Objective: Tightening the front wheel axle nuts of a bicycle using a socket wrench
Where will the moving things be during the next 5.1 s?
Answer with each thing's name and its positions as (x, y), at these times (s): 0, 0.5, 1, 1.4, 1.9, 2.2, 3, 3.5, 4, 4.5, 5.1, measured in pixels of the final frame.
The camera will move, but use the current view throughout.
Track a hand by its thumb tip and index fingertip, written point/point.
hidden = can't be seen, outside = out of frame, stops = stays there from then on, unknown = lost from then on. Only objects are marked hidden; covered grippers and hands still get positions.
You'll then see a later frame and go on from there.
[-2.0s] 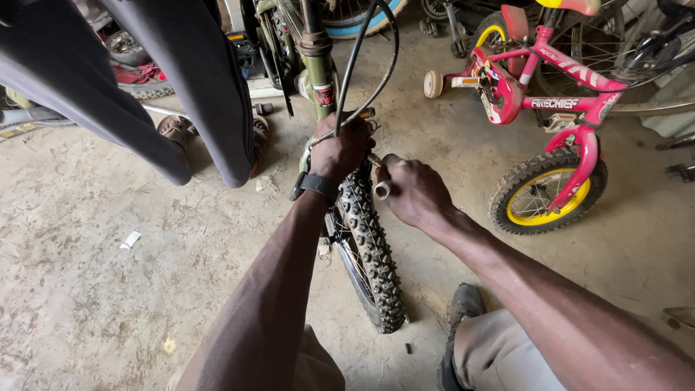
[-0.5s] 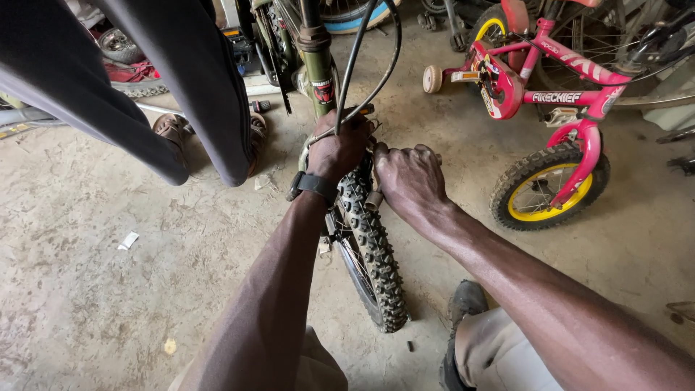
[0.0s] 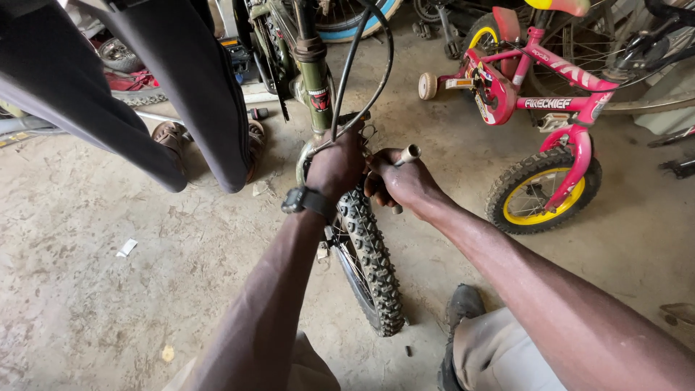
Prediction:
three-way metal socket wrench: (395, 168) (394, 161) (378, 162) (380, 164) (375, 163) (383, 163) (394, 147) (384, 158) (389, 173) (355, 176) (352, 176)
olive green bicycle: (323, 117) (326, 115) (319, 111) (327, 113) (329, 116) (324, 115) (315, 113) (314, 111) (308, 120) (302, 119) (298, 122)
left hand: (355, 142)/(359, 142) (347, 173)/(359, 137) (318, 182)/(306, 177) (319, 172)/(311, 173) (321, 174)/(311, 173) (317, 153)/(311, 158) (307, 145)/(295, 149) (321, 163)/(290, 141) (305, 196)/(289, 134) (300, 201)/(272, 145) (311, 194)/(317, 196)
right hand: (368, 159)/(367, 174) (372, 154)/(369, 167) (377, 156)/(382, 163) (380, 157)/(381, 150) (377, 160)/(388, 168) (388, 166)/(391, 167) (378, 145)/(372, 144) (365, 154)/(358, 152) (371, 163)/(364, 159) (326, 182)/(338, 173) (326, 182)/(337, 171)

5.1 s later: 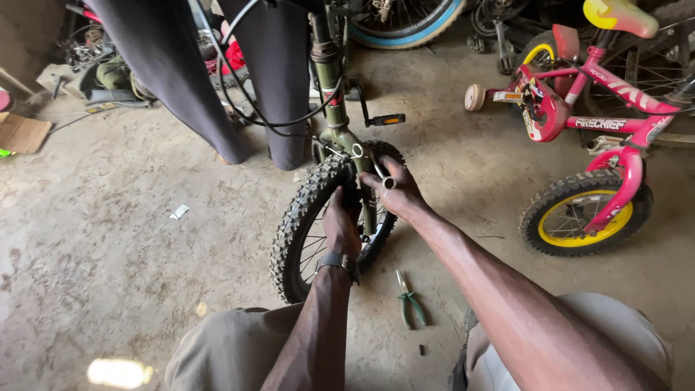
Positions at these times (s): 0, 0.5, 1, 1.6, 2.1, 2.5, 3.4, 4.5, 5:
three-way metal socket wrench: (381, 174) (391, 204) (386, 209) (385, 208) (386, 214) (392, 206) (392, 208) (384, 204) (382, 201)
left hand: (341, 185)/(346, 189) (333, 190)/(346, 187) (345, 187)/(349, 188) (345, 197)/(355, 202) (341, 192)/(354, 193) (342, 184)/(345, 191) (344, 181)/(349, 188) (339, 194)/(353, 193) (344, 204)/(353, 197)
right hand: (356, 176)/(368, 168) (373, 200)/(369, 208) (367, 193)/(367, 203) (366, 193)/(366, 209) (374, 201)/(379, 201) (374, 202)/(375, 212) (380, 203)/(376, 204) (369, 196)/(368, 208) (364, 191)/(367, 200)

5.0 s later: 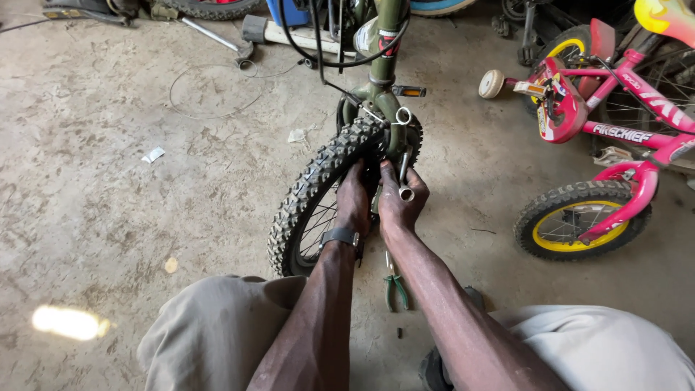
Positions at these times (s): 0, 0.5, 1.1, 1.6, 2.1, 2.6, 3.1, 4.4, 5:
olive green bicycle: (381, 74) (371, 78) (373, 72) (370, 69) (383, 71) (381, 64) (368, 68) stops
left hand: (361, 175)/(369, 168) (354, 162)/(358, 168) (331, 178)/(331, 174) (355, 164)/(359, 173) (364, 164)/(363, 180) (358, 157)/(361, 167) (364, 151)/(352, 164) (354, 155)/(364, 157) (357, 170)/(341, 159)
right hand: (386, 164)/(386, 174) (380, 168)/(382, 175) (381, 161)/(382, 172) (378, 160)/(382, 172) (384, 166)/(389, 167) (387, 161)/(388, 167) (375, 163)/(380, 164) (378, 162)/(376, 167) (376, 162)/(380, 159)

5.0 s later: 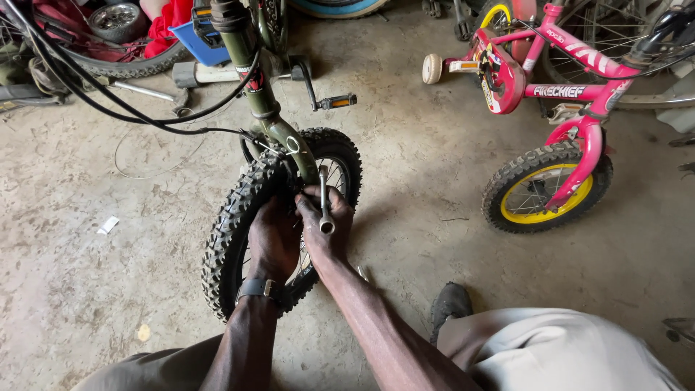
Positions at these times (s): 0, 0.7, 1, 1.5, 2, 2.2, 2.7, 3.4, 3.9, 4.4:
three-way metal socket wrench: (325, 202) (326, 209) (335, 211) (340, 213) (334, 188) (320, 176) (328, 174) (324, 179) (323, 178) (341, 222)
olive green bicycle: (264, 106) (255, 107) (265, 108) (279, 102) (277, 102) (272, 105) (278, 108) stops
left hand: (287, 208)/(272, 200) (304, 217)/(285, 210) (286, 207)/(287, 206) (289, 195)/(296, 200) (288, 189)/(298, 198) (287, 191)/(303, 196) (295, 197)/(304, 197) (288, 197)/(309, 204) (285, 196)/(305, 203) (294, 192)/(301, 195)
right hand: (301, 198)/(305, 194) (305, 206)/(299, 219) (311, 208)/(303, 216) (320, 207)/(318, 218) (312, 176)/(304, 163) (299, 169)/(285, 156) (306, 175)/(289, 156) (292, 166)/(288, 157) (289, 166)/(290, 159) (323, 214)/(324, 220)

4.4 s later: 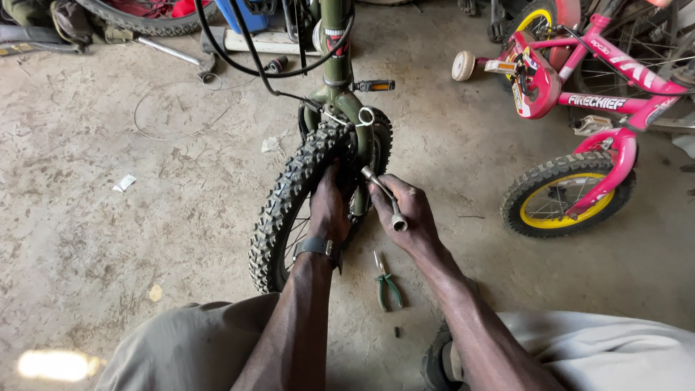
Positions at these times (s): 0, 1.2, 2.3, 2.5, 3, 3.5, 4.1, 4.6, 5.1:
three-way metal socket wrench: (389, 198) (389, 188) (375, 180) (375, 178) (387, 181) (386, 182) (395, 186) (386, 189) (380, 193)
left hand: (343, 162)/(343, 167) (348, 161)/(346, 169) (330, 171)/(327, 175) (332, 175)/(333, 178) (335, 165)/(338, 173) (338, 166)/(344, 171) (340, 167)/(344, 172) (331, 195)/(331, 174) (311, 162)/(321, 173)
right hand: (372, 187)/(370, 194) (369, 180)/(369, 181) (360, 165)/(361, 173) (356, 169)/(359, 171) (365, 171)/(367, 171) (365, 170)/(367, 178) (376, 171)/(376, 165) (371, 171)/(364, 176) (364, 181)/(351, 178)

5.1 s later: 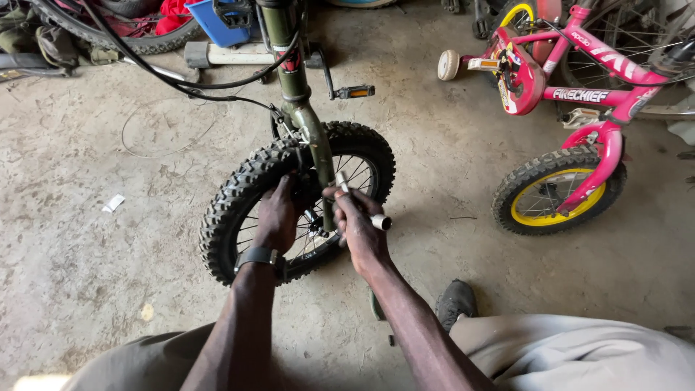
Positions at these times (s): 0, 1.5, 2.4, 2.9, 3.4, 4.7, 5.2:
three-way metal socket wrench: (356, 207) (323, 224) (333, 216) (333, 207) (327, 210) (369, 208) (369, 209)
olive green bicycle: (296, 91) (328, 89) (316, 89) (318, 86) (316, 89) (318, 81) (333, 77)
left hand: (290, 179)/(302, 189) (295, 167)/(310, 174) (287, 172)/(304, 174) (291, 172)/(311, 180) (292, 174)/(312, 182) (300, 167)/(313, 166) (307, 164)/(320, 166)
right hand: (339, 196)/(326, 194) (317, 220)/(304, 179) (319, 209)/(320, 200) (315, 193)/(318, 196) (320, 206)/(323, 204) (345, 188)/(341, 195) (348, 193)/(338, 184)

